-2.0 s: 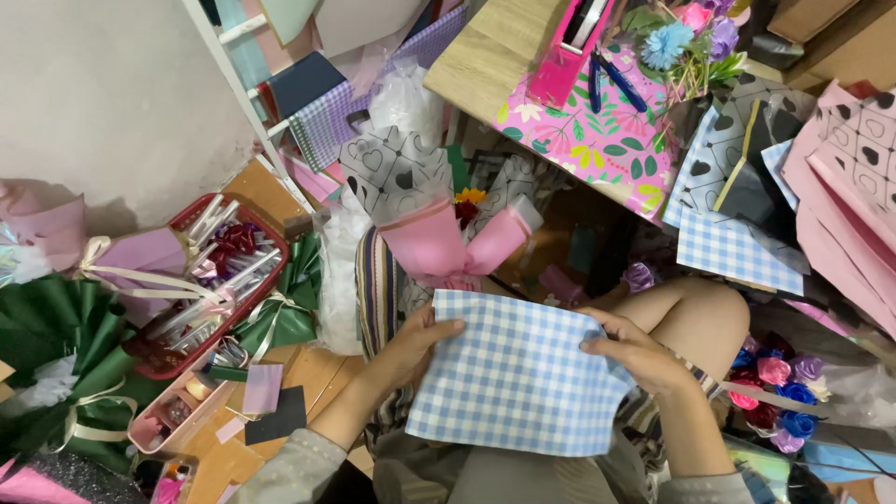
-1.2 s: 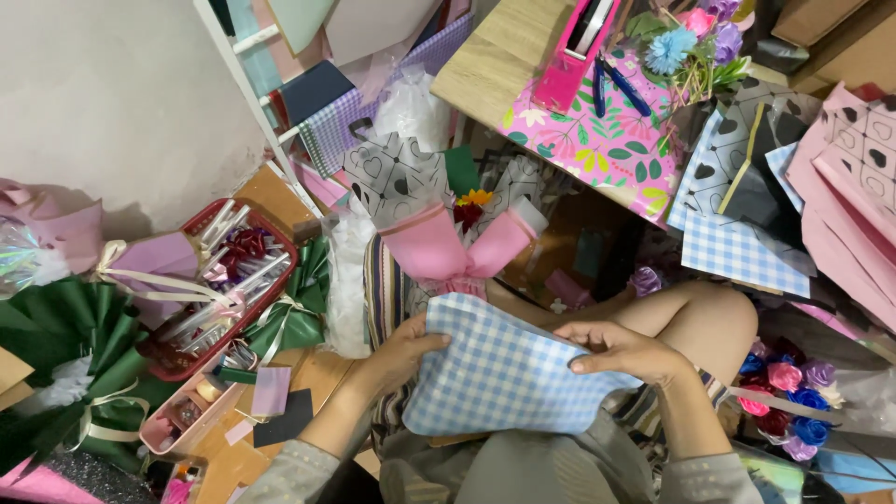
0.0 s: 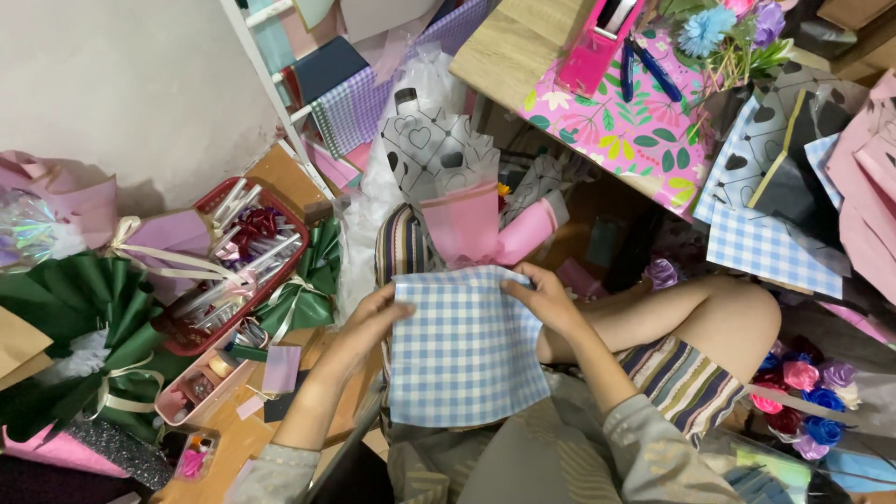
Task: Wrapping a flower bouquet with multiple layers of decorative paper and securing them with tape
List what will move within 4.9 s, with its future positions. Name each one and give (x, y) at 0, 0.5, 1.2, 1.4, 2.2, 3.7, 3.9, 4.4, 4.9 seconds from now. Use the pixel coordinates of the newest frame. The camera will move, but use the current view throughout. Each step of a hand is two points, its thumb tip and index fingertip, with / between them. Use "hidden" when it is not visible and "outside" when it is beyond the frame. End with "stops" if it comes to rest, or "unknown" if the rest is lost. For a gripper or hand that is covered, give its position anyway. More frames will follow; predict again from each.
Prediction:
blue gingham paper sheet: (465, 347) (458, 344) (424, 342) (417, 346) (418, 346) (433, 350) (432, 349) stops
paper-wrapped flower bouquet: (469, 213) (469, 213) (449, 219) (442, 221) (442, 222) (465, 222) (469, 218) (467, 217) (489, 201)
left hand: (416, 314)/(418, 285) (414, 264)/(422, 279) (383, 253)/(381, 253) (375, 260)/(374, 267) (375, 255)/(370, 260) (405, 261)/(411, 265) (406, 259)/(414, 265) (405, 262)/(414, 269) (400, 259)/(403, 280)
right hand: (499, 282)/(506, 285) (486, 290)/(494, 291) (457, 301)/(469, 307) (454, 305)/(467, 311) (446, 313)/(457, 317) (464, 306)/(485, 294) (473, 303)/(497, 303) (471, 305)/(474, 297) (493, 295)/(485, 286)

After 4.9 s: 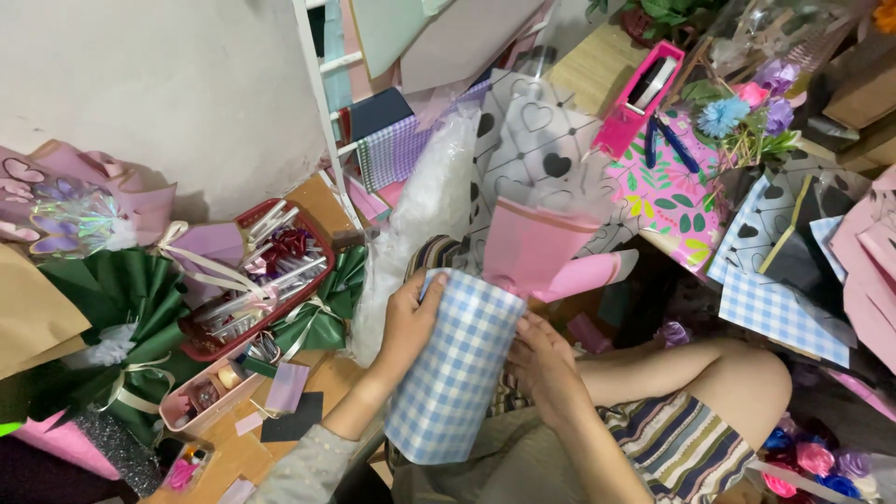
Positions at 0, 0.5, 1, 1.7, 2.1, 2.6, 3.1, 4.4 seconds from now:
blue gingham paper sheet: (454, 367) (444, 407) (523, 407) (583, 384) (574, 383) (591, 350) (577, 337) (583, 339)
paper-wrapped flower bouquet: (532, 231) (556, 240) (625, 185) (634, 174) (628, 174) (573, 166) (533, 156) (544, 162)
left hand: (442, 277)/(441, 297) (458, 313)/(439, 335) (526, 330)/(486, 253) (603, 315)/(538, 235) (606, 307)/(549, 240) (588, 276)/(520, 226) (534, 218)/(489, 216) (582, 266)/(500, 217)
right hand: (521, 320)/(513, 313) (501, 362)/(472, 344) (559, 364)/(528, 328) (606, 340)/(585, 298) (599, 342)/(585, 293) (576, 310)/(595, 261) (561, 297)/(576, 257) (564, 305)/(578, 255)

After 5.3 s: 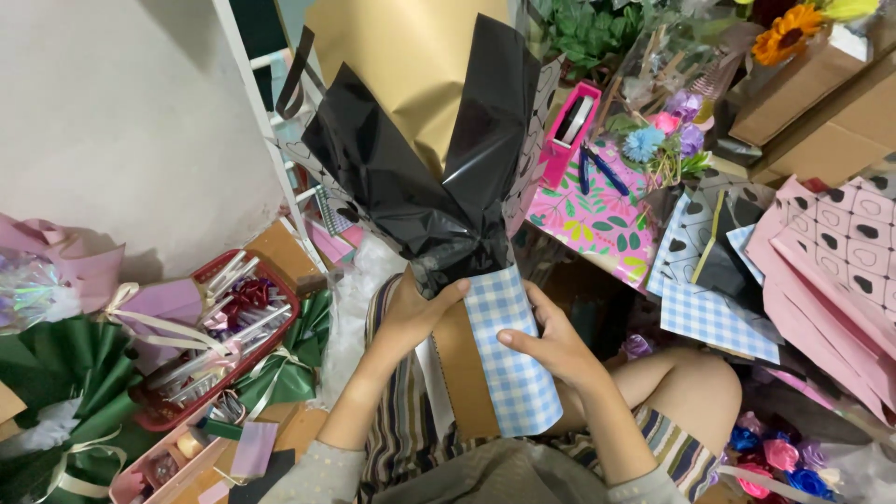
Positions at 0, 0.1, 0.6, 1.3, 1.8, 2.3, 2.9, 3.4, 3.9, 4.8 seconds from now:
blue gingham paper sheet: (512, 353) (509, 343) (456, 280) (488, 307) (494, 307) (500, 311) (497, 305) (496, 308) (499, 306) (520, 288)
paper-wrapped flower bouquet: (437, 182) (433, 173) (276, 191) (329, 217) (341, 216) (348, 208) (345, 201) stops
left hand: (483, 274)/(430, 248) (475, 267)/(422, 244) (368, 264)/(360, 261) (408, 279)/(392, 293) (415, 278)/(397, 280) (422, 278)/(406, 283) (417, 272)/(402, 268) (415, 272)/(398, 272) (423, 278)/(406, 271) (446, 286)/(420, 269)
right hand: (497, 336)/(499, 281) (492, 327)/(493, 272) (567, 178)/(588, 160) (592, 155)/(579, 157) (596, 148)/(594, 153) (607, 164)/(610, 161) (579, 204)/(574, 212) (592, 190)/(603, 192) (594, 200)/(599, 208) (520, 328)/(523, 333)

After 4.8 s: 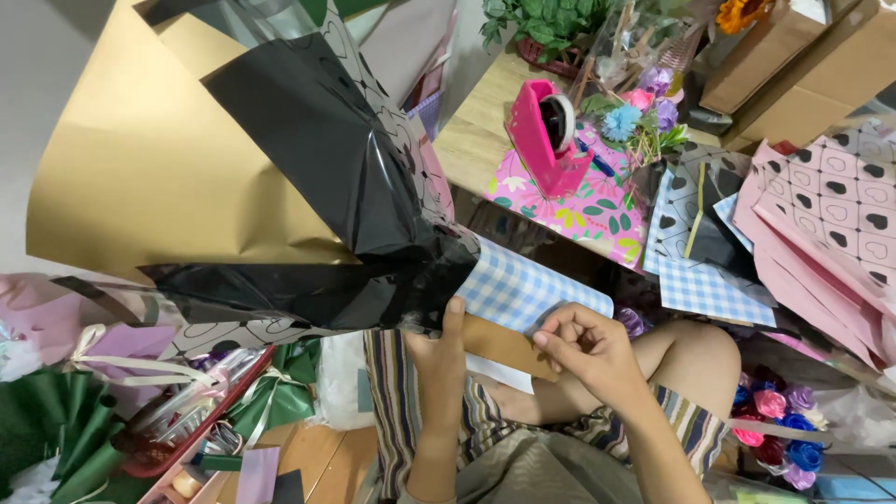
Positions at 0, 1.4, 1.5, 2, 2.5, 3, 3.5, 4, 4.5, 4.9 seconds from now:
blue gingham paper sheet: (529, 291) (522, 282) (521, 282) (513, 280) (512, 276) (480, 271) (490, 275) (476, 274) stops
paper-wrapped flower bouquet: (329, 217) (307, 230) (306, 232) (293, 234) (303, 239) (265, 245) (280, 245) stops
left hand: (454, 300)/(421, 283) (446, 297)/(412, 290) (446, 297)/(412, 290) (434, 298)/(403, 294) (445, 294)/(414, 292) (406, 283)/(372, 287) (422, 292)/(390, 289) (397, 298)/(370, 293) stops
right hand: (538, 336)/(542, 341) (519, 326)/(505, 323) (518, 333)/(518, 312) (515, 328)/(532, 318) (493, 320)/(543, 309) (503, 314)/(546, 314) (484, 318)/(533, 307) (615, 182)/(615, 173) (569, 142)/(566, 148) (591, 151)/(593, 154)

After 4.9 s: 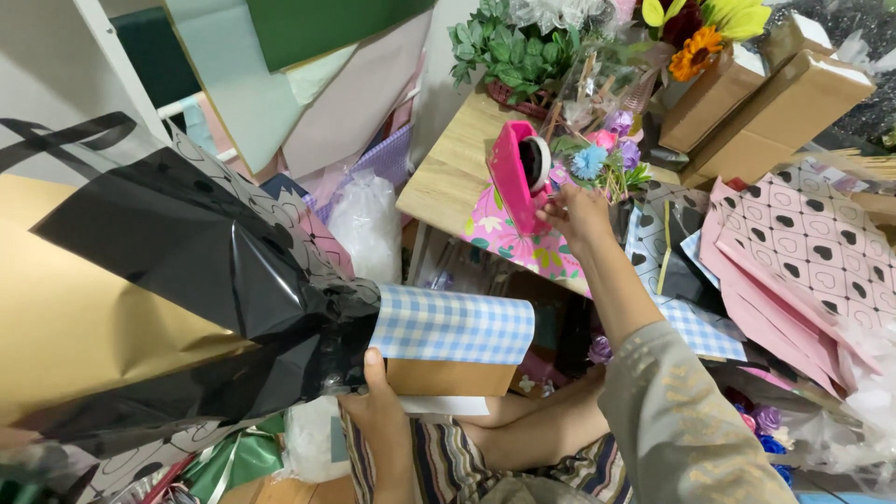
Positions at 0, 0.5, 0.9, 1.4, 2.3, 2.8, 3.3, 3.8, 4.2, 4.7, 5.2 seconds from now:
blue gingham paper sheet: (454, 325) (461, 329) (463, 329) (475, 324) (489, 330) (492, 333) (470, 319) (476, 317) (484, 320) (490, 337) (493, 338)
paper-wrapped flower bouquet: (231, 308) (230, 310) (235, 304) (256, 297) (276, 301) (289, 293) (224, 315) (240, 322) (273, 306) (314, 286) (317, 292)
left hand: (369, 353)/(342, 349) (373, 355)/(345, 352) (376, 355)/(352, 352) (398, 352)/(367, 344) (414, 359)/(380, 346) (419, 355)/(389, 343) (381, 354)/(353, 340) (376, 354)/(378, 339) (393, 344)/(386, 327) (406, 342)/(390, 323) (407, 344)/(379, 325)
right hand: (558, 195)/(560, 198) (550, 206)/(557, 220) (556, 234)/(556, 239) (482, 381)/(487, 322) (465, 379)/(500, 372) (470, 378)/(510, 374) (511, 371)/(541, 372) (463, 414)/(445, 404) (455, 399)/(460, 400) (468, 400)/(464, 405) (470, 388)/(472, 392)

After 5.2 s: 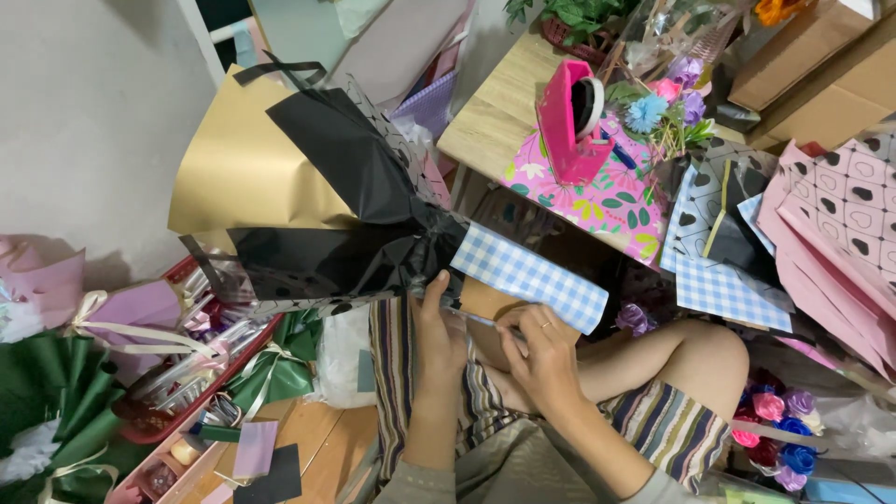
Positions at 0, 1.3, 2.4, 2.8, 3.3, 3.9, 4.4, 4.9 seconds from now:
blue gingham paper sheet: (529, 279) (538, 294) (563, 270) (545, 260) (551, 264) (517, 256) (548, 279) (493, 261)
paper-wrapped flower bouquet: (361, 217) (389, 210) (388, 216) (358, 235) (355, 238) (312, 244) (355, 222) (315, 187)
left hand: (444, 276)/(416, 259) (478, 268)/(427, 261) (522, 308)/(457, 268) (491, 291)/(450, 280) (497, 298)/(460, 291) (462, 291)/(419, 270) (480, 297)/(431, 268) (433, 275)/(403, 258)
right hand: (502, 324)/(503, 327) (487, 335)/(491, 339) (519, 310)/(527, 311) (511, 358)/(526, 325) (523, 344)/(512, 303) (536, 348)/(538, 299) (508, 347)/(503, 306) (538, 340)/(523, 310)

